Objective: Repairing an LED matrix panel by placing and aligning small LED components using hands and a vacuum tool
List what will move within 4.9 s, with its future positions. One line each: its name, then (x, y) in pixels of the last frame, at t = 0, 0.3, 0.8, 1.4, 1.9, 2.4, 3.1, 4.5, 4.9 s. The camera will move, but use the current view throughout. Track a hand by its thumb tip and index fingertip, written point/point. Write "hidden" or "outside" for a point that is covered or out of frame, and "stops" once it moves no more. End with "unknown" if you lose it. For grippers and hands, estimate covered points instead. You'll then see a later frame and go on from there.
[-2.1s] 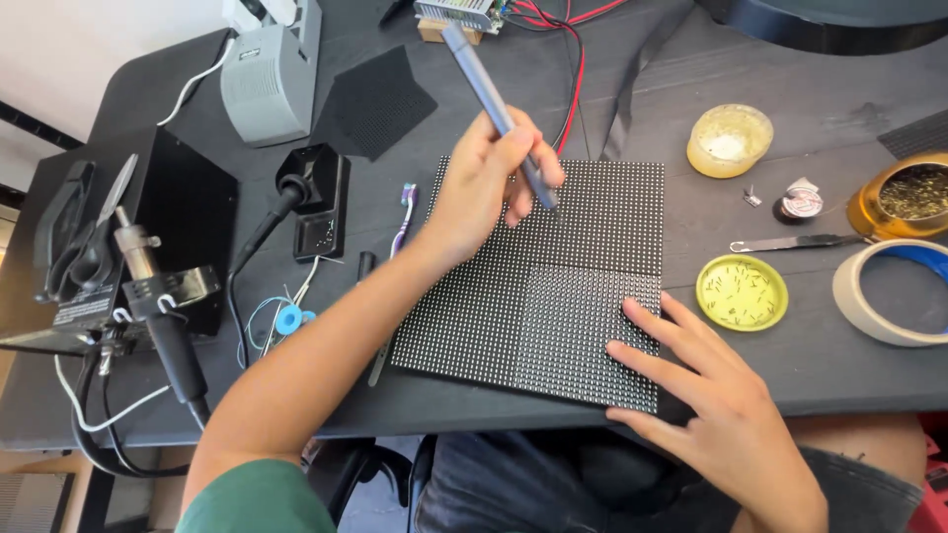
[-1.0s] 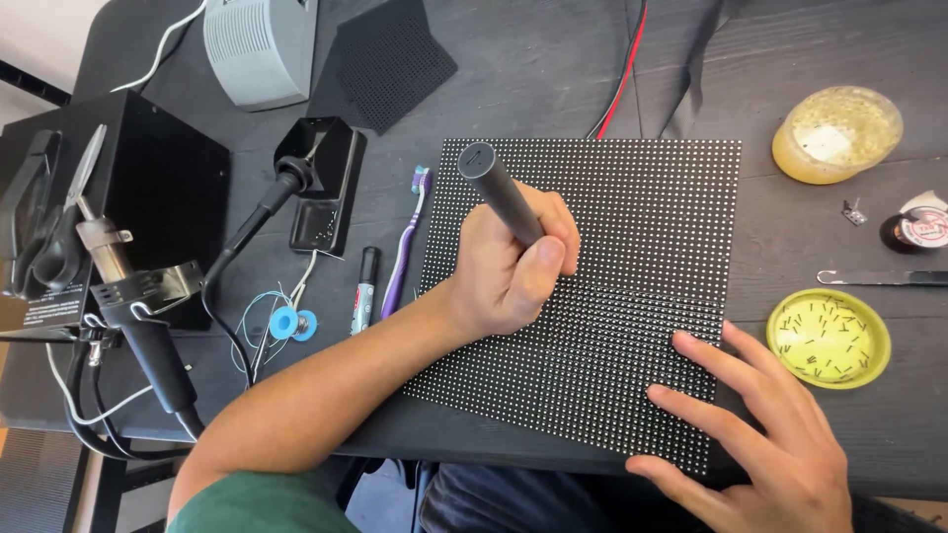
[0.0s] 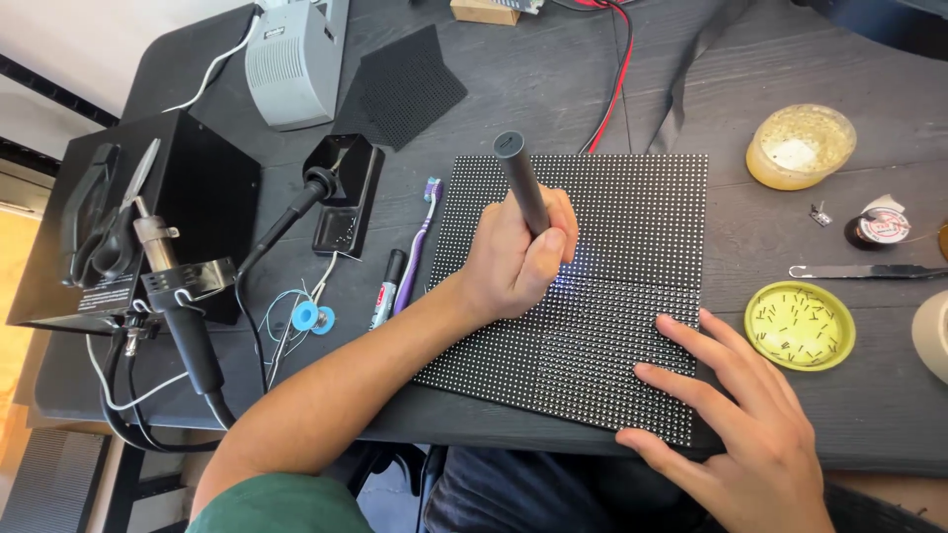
dark gray pen-shaped electric screwdriver: (530, 198) (529, 192) (529, 189) (519, 199) (512, 199) (508, 200) (495, 193) (532, 220) (576, 209)
left hand: (559, 230)/(559, 231) (561, 227)/(562, 229) (558, 226)/(558, 226) (554, 228)/(554, 226) (549, 224)/(553, 227) (546, 224)/(546, 224) (536, 220)/(538, 211) (574, 240)/(574, 224) (600, 237)/(611, 239)
right hand: (622, 430)/(640, 372) (622, 426)/(640, 368) (623, 426)/(638, 360) (610, 416)/(638, 350) stops

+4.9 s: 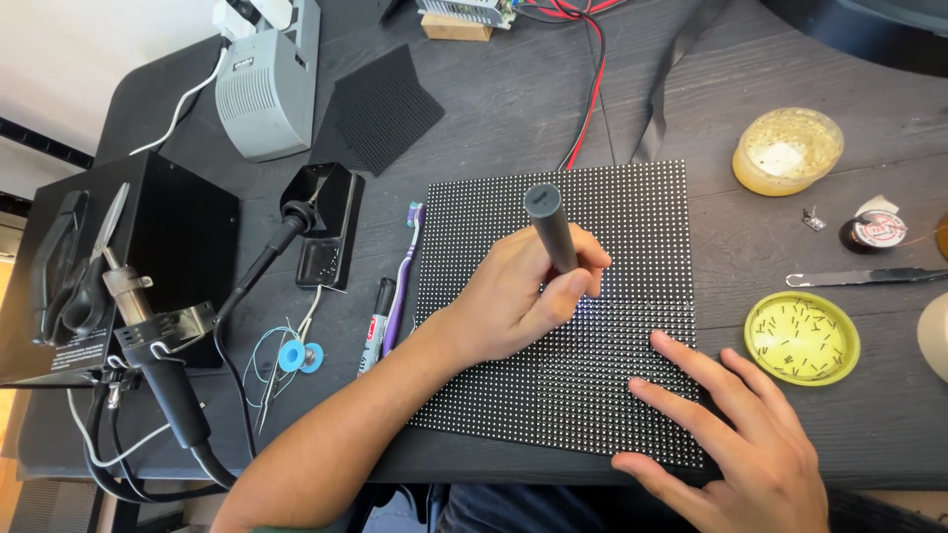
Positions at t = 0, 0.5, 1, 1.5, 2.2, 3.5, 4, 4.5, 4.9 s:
dark gray pen-shaped electric screwdriver: (560, 243) (550, 234) (537, 234) (533, 233) (526, 243) (501, 219) (569, 197) (556, 236) (563, 233)
left hand: (587, 274)/(599, 270) (582, 270)/(598, 267) (577, 267)/(590, 282) (574, 266)/(586, 279) (567, 273)/(587, 279) (546, 246)/(569, 257) (616, 234)/(629, 262) (606, 254)/(621, 265) (612, 258)/(623, 267)

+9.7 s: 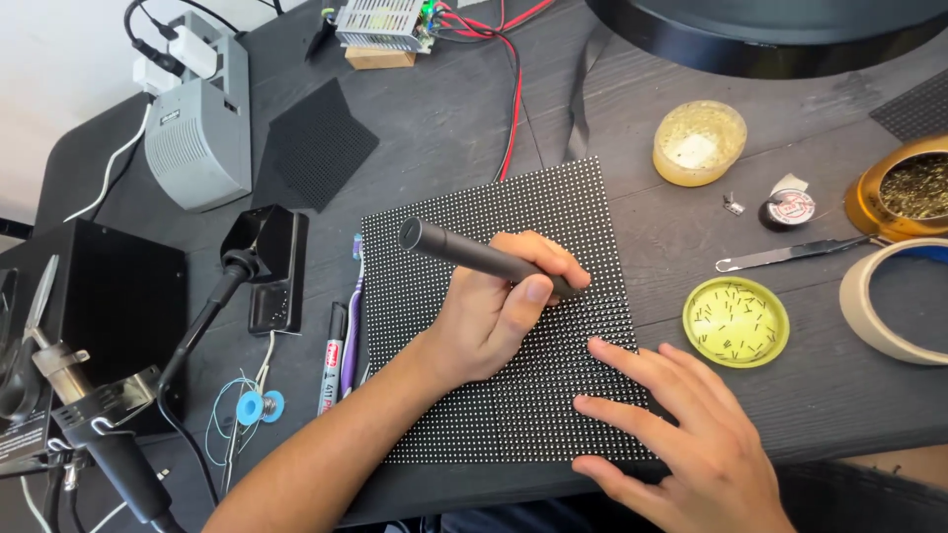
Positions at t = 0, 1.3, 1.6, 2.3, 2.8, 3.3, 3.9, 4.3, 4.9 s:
dark gray pen-shaped electric screwdriver: (492, 262) (545, 256) (571, 245) (546, 256) (546, 255) (535, 258) (524, 253) (523, 256) (531, 269)
left hand: (540, 282)/(562, 267) (591, 280)/(608, 287) (603, 281)/(612, 289) (585, 276)/(591, 289) (588, 277)/(593, 289) (578, 276)/(587, 280) (568, 272)/(586, 278) (569, 273)/(587, 279) (584, 291)/(606, 270)
right hand: (578, 458)/(579, 401) (588, 461)/(586, 422) (591, 468)/(585, 435) (581, 459)/(576, 429) stops

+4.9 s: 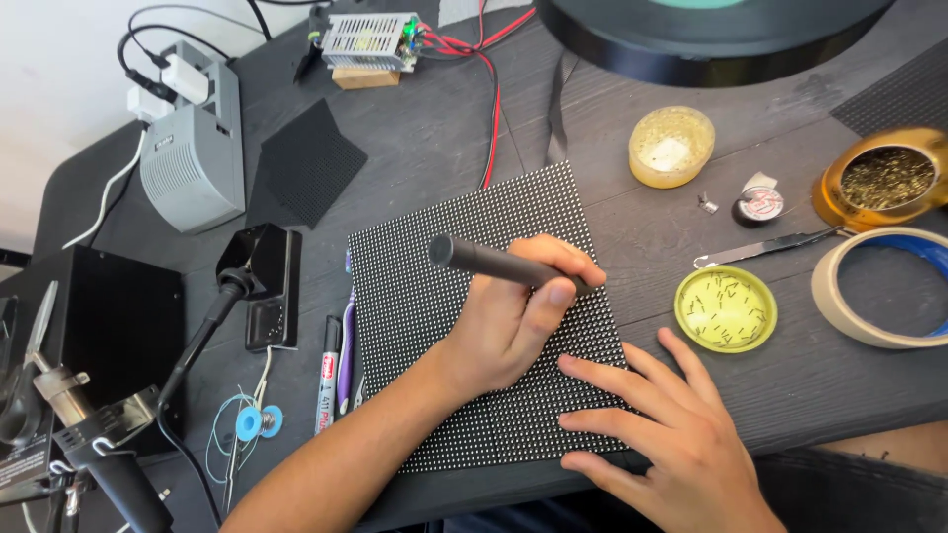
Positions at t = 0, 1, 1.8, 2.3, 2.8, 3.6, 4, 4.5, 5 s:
dark gray pen-shaped electric screwdriver: (511, 268) (561, 255) (552, 256) (553, 255) (551, 254) (546, 256) (538, 261) (520, 254) (477, 177)
left hand: (561, 286)/(582, 267) (602, 270)/(619, 274) (604, 270)/(620, 275) (600, 272)/(617, 277) (601, 269)/(618, 273) (595, 271)/(617, 276) (592, 275)/(611, 272) (573, 268)/(596, 262) (512, 193)/(542, 201)

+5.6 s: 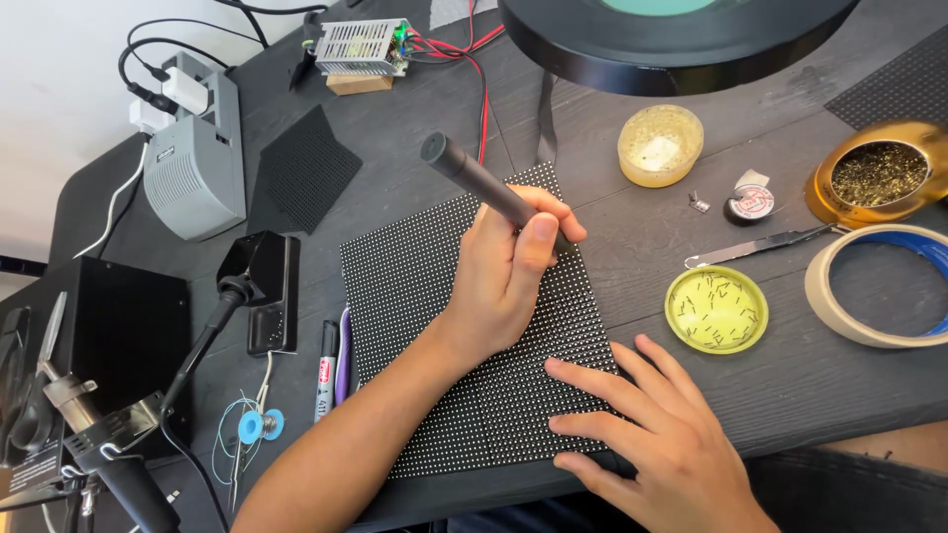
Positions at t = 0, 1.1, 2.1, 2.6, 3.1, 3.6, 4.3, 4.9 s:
dark gray pen-shaped electric screwdriver: (498, 195) (528, 211) (527, 202) (519, 201) (517, 204) (514, 204) (508, 208) (478, 199)
left hand: (545, 221)/(566, 217) (568, 231)/(583, 245) (567, 231)/(582, 244) (564, 228)/(579, 241) (560, 231)/(580, 239) (561, 230)/(577, 237) (555, 231)/(570, 234) (527, 229)/(542, 243)

